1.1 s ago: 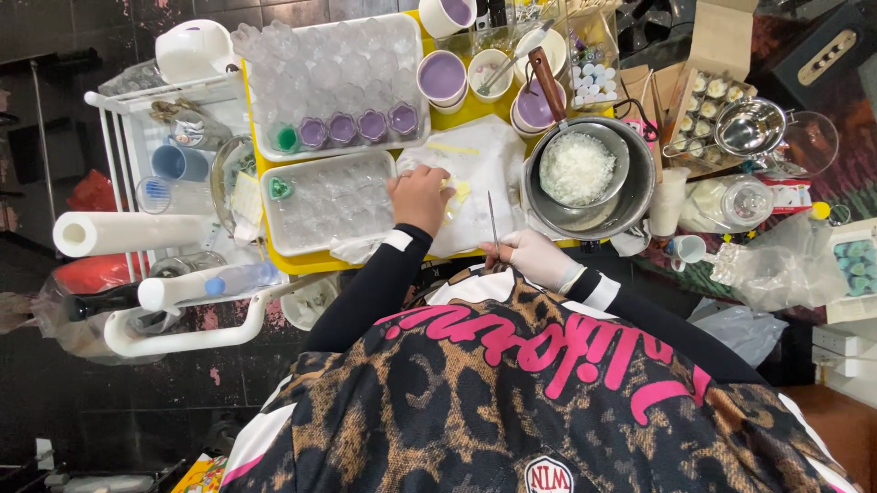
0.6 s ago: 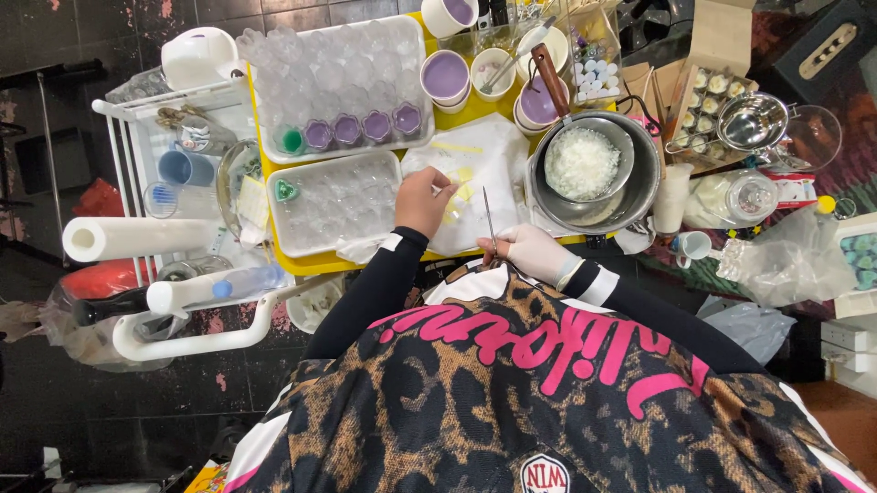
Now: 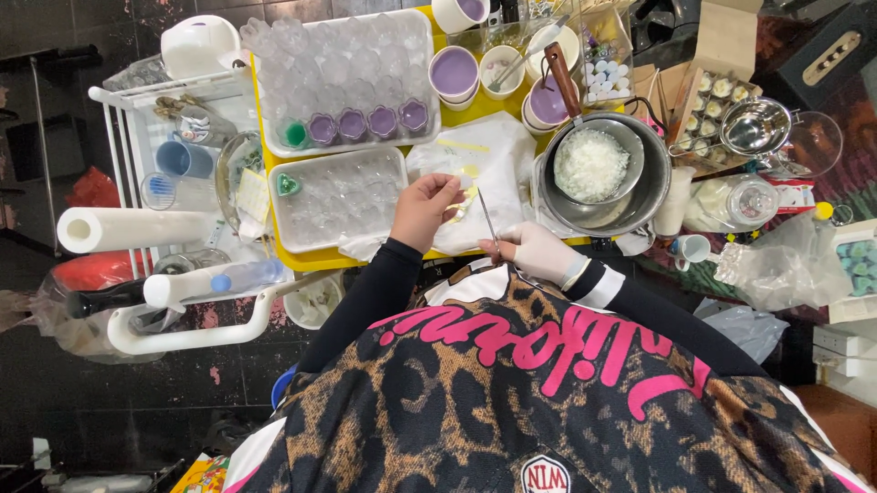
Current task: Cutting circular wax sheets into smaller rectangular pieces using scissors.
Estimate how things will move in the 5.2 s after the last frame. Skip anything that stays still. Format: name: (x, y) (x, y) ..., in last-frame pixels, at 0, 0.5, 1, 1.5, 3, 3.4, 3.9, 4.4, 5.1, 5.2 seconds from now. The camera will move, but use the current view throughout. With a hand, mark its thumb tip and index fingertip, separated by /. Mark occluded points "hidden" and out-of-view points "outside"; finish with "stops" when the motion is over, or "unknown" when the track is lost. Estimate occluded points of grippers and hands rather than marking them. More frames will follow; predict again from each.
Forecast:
metal scissors: (491, 227) (493, 230) (493, 228) (492, 229) (493, 227) (489, 225) (490, 228) (492, 227) (503, 212) (504, 206)
small pale yellow wax piece: (462, 193) (477, 197) (478, 197) (477, 197) (479, 201) (475, 200) (476, 203) (477, 200) (468, 192) (470, 190)
left hand: (455, 182)/(458, 185) (462, 188)/(467, 194) (467, 191)/(470, 198) (467, 192)/(467, 198) (471, 197)/(468, 204) (463, 194)/(463, 200) (474, 197)/(466, 186) (475, 195)/(474, 179) (460, 188)/(467, 183) (463, 194)/(470, 187)
right hand: (484, 245)/(496, 262) (485, 251)/(500, 262) (485, 254)/(500, 262) (483, 254)/(493, 262) (485, 252)/(487, 257) (483, 244)/(495, 260) (483, 246)/(501, 264) (488, 246)/(501, 263) (490, 227)/(502, 247) (489, 222)/(494, 237)

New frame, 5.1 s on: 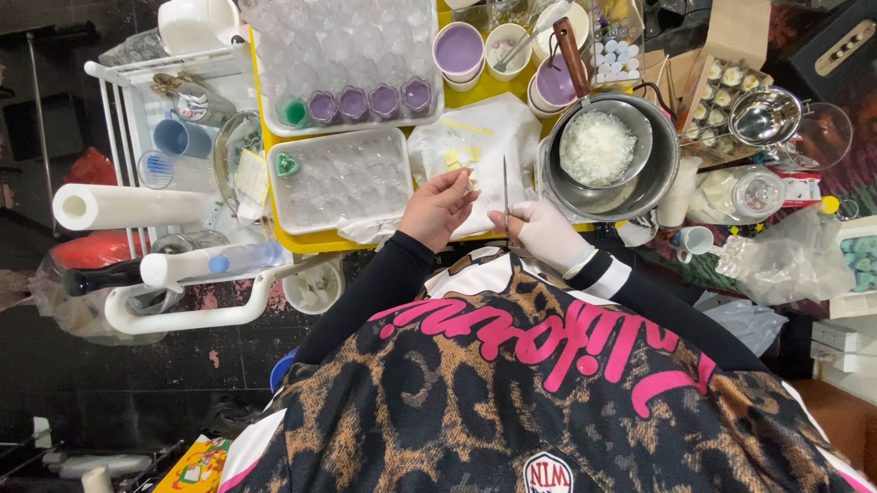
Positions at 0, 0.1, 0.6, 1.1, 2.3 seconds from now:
metal scissors: (506, 203) (506, 197) (492, 192) (504, 195) (618, 199)
small pale yellow wax piece: (470, 182) (472, 180) (474, 197) (454, 199) hidden
left hand: (462, 178)/(469, 173) (465, 184)/(473, 177) (466, 200)/(470, 200) (450, 183)/(450, 184) (505, 43)/(504, 43)
right hand: (492, 218)/(504, 238) (491, 213)/(496, 229) (484, 208)/(482, 210) (489, 212)/(488, 216) (586, 222)/(575, 235)

